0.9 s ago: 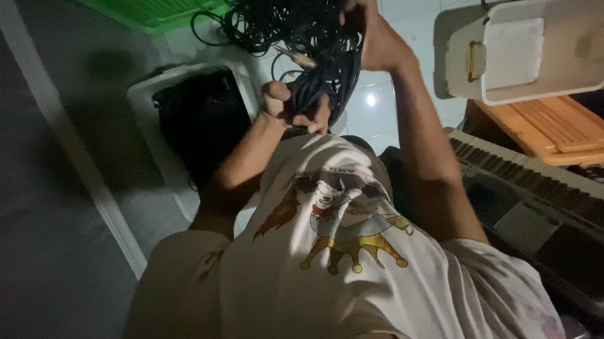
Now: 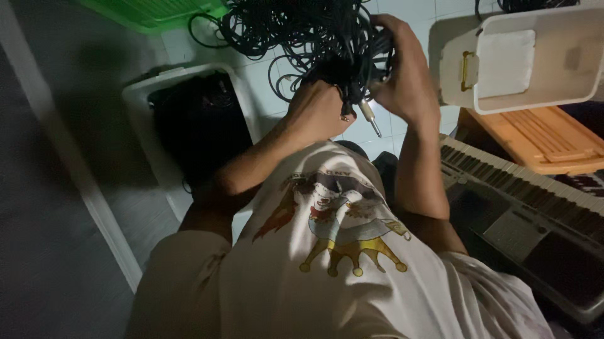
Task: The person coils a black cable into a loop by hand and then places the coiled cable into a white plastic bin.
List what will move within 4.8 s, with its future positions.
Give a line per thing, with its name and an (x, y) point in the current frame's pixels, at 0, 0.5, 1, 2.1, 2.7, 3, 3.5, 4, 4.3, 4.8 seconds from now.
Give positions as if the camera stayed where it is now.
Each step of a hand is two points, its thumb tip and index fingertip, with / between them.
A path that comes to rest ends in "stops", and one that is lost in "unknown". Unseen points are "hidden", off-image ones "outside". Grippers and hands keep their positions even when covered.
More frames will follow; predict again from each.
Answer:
coiled black cable bundle: (357, 58) (349, 55) (343, 66) (358, 71) (357, 65) (352, 68) (414, 53) (381, 68) (373, 77) (368, 61)
left hand: (347, 113)/(334, 113) (331, 100)/(331, 90) (327, 106)/(330, 94) (342, 122)/(338, 117) (360, 124)/(343, 88) (333, 107)/(337, 87) (365, 134)/(352, 83) (359, 95)/(326, 11) (345, 112)/(346, 18) (349, 86)/(353, 58)
right hand: (362, 74)/(377, 21) (327, 111)/(364, 46) (340, 93)/(352, 65) (340, 92)/(383, 62) (342, 87)/(361, 56) (337, 92)/(360, 59) (403, 73)/(429, 55) (366, 97)/(395, 58) (364, 112)/(374, 64) (373, 88)/(385, 43)

